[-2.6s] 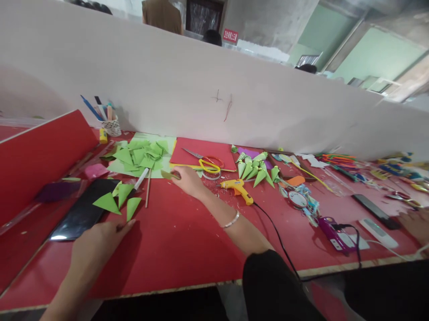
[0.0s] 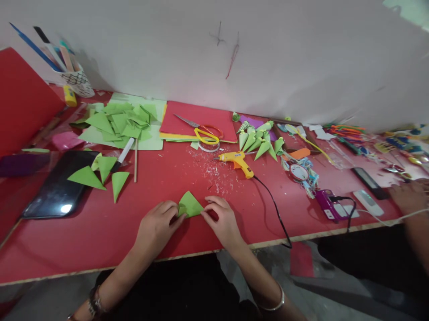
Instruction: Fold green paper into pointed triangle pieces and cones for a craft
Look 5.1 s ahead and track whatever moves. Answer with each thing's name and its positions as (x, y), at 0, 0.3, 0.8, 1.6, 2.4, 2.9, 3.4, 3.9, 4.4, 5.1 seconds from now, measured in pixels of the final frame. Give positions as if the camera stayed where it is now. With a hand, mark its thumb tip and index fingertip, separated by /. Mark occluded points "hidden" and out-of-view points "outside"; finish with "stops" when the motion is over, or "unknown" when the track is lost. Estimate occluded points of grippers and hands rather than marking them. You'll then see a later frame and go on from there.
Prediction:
left hand: (184, 214)/(176, 221) (184, 213)/(175, 220) (183, 214)/(177, 217) (183, 214)/(182, 215) (183, 205)/(174, 212) (183, 212)/(175, 218) (184, 211)/(175, 214) (184, 213)/(177, 214) (184, 213)/(174, 217) (181, 214)/(180, 200)
right hand: (204, 211)/(203, 214) (203, 211)/(203, 214) (211, 209)/(209, 210) (199, 218)/(197, 221) (202, 216)/(202, 219) (200, 213)/(200, 216) (200, 213)/(200, 216) (196, 214)/(200, 216) (200, 213)/(203, 216) (209, 211)/(198, 205)

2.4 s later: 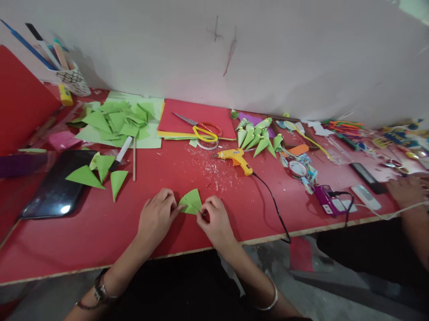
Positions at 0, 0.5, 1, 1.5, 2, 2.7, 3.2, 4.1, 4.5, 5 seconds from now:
left hand: (182, 203)/(173, 210) (183, 210)/(175, 216) (183, 209)/(175, 212) (183, 211)/(176, 212) (183, 211)/(173, 215) (180, 211)/(180, 198) (172, 207)/(179, 192) (177, 222)/(191, 216) (183, 206)/(186, 208) (182, 218)/(192, 209)
right hand: (201, 213)/(201, 217) (199, 211)/(199, 214) (199, 210)/(199, 214) (195, 211)/(199, 213) (199, 210)/(203, 213) (208, 209)/(197, 202) (198, 226)/(186, 217) (222, 226)/(210, 221) (197, 215)/(190, 191) (207, 199)/(197, 196)

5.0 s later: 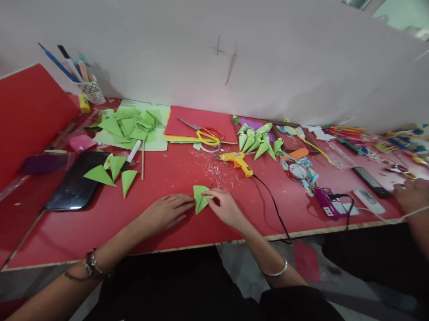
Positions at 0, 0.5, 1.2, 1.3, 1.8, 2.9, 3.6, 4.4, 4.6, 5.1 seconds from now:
left hand: (186, 215)/(196, 208) (195, 206)/(201, 192) (194, 203)/(188, 204) (194, 203)/(188, 204) (193, 202)/(188, 204) (192, 201)/(193, 190) (192, 214)/(202, 212) (180, 210)/(193, 207) (175, 211)/(187, 207) (173, 208)/(184, 206)
right hand: (210, 198)/(200, 194) (208, 203)/(200, 198) (206, 211)/(206, 210) (207, 211)/(206, 210) (208, 209)/(208, 212) (212, 210)/(206, 200) (215, 212)/(205, 207) (215, 218)/(203, 208) (212, 215)/(203, 210) (204, 208)/(192, 189)

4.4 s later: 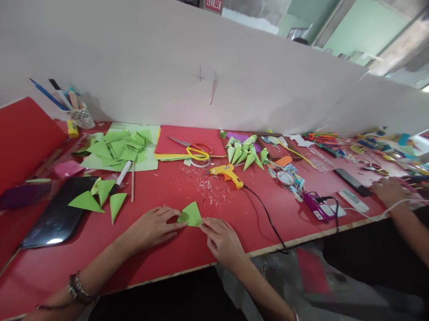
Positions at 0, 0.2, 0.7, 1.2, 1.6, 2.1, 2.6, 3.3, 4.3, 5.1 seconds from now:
green paper sector: (191, 215) (191, 215) (190, 219) (194, 211) (189, 220) (184, 222) (185, 218) (184, 218) (184, 217) (189, 222)
left hand: (174, 231)/(187, 226) (168, 232)/(181, 226) (166, 229)/(178, 226) (178, 223)/(187, 217) (184, 224)/(191, 214) (178, 229)/(184, 227) (179, 231)/(175, 235) (176, 229)/(171, 234) (169, 233)/(178, 218) (176, 235)/(187, 220)
right hand: (210, 235)/(197, 226) (207, 232)/(198, 228) (198, 226)/(185, 207) (196, 211)/(195, 196) (201, 225)/(191, 214) (190, 225)/(188, 224) (188, 221)/(189, 219) (186, 220)/(190, 219) (187, 216)/(191, 212) (204, 216)/(196, 221)

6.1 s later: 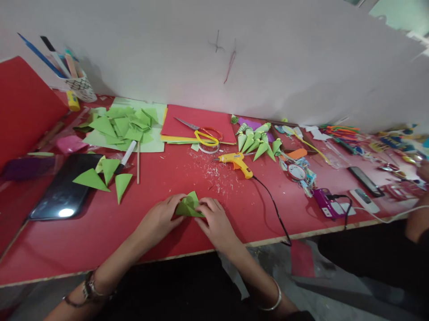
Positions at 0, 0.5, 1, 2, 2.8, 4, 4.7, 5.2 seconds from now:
green paper sector: (190, 205) (188, 207) (190, 206) (188, 204) (186, 205) (187, 206) (187, 216) (186, 214)
left hand: (183, 214)/(188, 200) (189, 218)/(186, 215) (185, 210)/(180, 214) (190, 212)/(175, 216) (184, 211)/(173, 219) (177, 215)/(177, 203) (172, 214)/(181, 212) (173, 223)/(185, 215)
right hand: (196, 218)/(193, 212) (204, 212)/(201, 211) (203, 209)/(202, 212) (195, 211)/(202, 211) (199, 207)/(202, 210) (207, 206)/(202, 206) (195, 220)/(184, 211) (192, 223)/(183, 209)

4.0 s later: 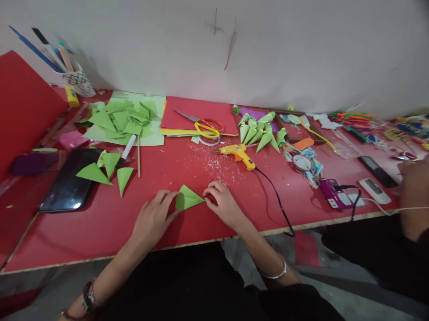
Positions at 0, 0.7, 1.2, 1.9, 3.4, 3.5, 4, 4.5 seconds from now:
green paper sector: (188, 198) (188, 208) (187, 206) (184, 204) (181, 201) stops
left hand: (178, 207)/(178, 195) (173, 206)/(183, 204) (175, 214)/(186, 208) (171, 215)/(176, 216) (171, 212)/(164, 219) (170, 212)/(164, 219) (169, 212)/(166, 213) (165, 214)/(170, 206)
right hand: (208, 198)/(203, 198) (196, 212)/(185, 203) (193, 214)/(184, 201) (193, 210)/(189, 209) (184, 202)/(190, 203) stops

